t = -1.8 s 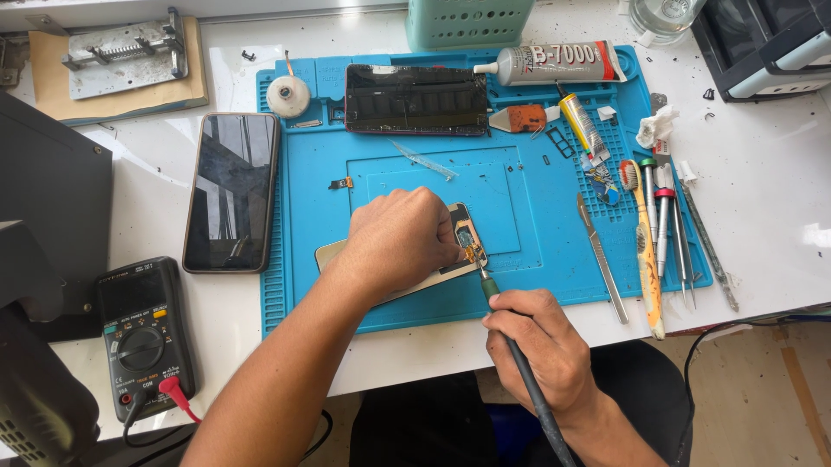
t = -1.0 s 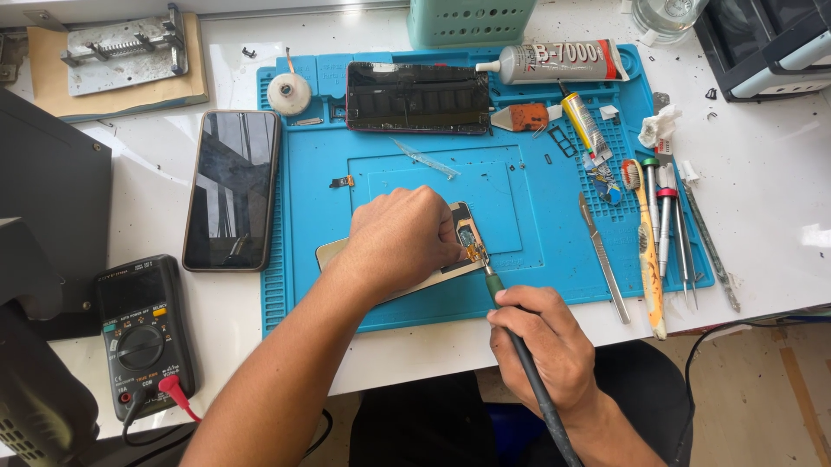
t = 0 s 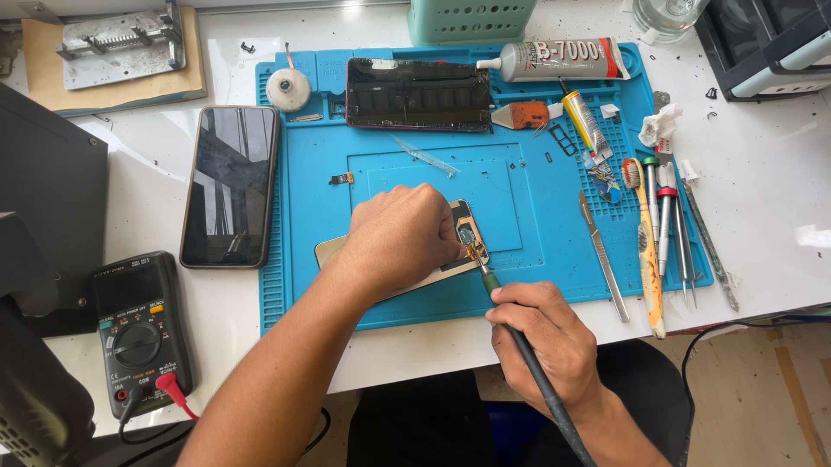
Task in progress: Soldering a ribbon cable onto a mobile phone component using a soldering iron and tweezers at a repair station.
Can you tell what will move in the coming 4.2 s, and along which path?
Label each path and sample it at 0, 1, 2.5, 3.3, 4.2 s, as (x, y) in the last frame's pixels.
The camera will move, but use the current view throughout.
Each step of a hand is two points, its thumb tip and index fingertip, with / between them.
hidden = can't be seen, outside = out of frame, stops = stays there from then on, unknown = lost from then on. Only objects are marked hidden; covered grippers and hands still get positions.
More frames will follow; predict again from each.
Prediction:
green-handled soldering iron: (522, 345) (523, 345) (571, 341) (579, 333) (588, 344)
left hand: (448, 249)/(444, 261) (437, 246)/(434, 260) (388, 207)/(362, 193) (278, 225)/(170, 159) (364, 219)/(331, 167)
right hand: (497, 313)/(490, 316) (498, 318)/(493, 319) (539, 315)/(551, 313) (549, 307)/(561, 308) (551, 314)/(560, 306)

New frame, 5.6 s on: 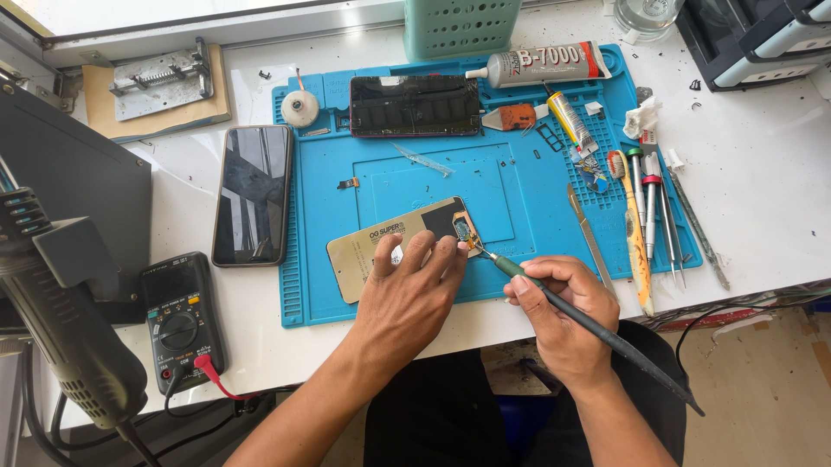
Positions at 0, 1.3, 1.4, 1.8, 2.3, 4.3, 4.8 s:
left hand: (441, 271)/(457, 242) (430, 281)/(453, 260) stops

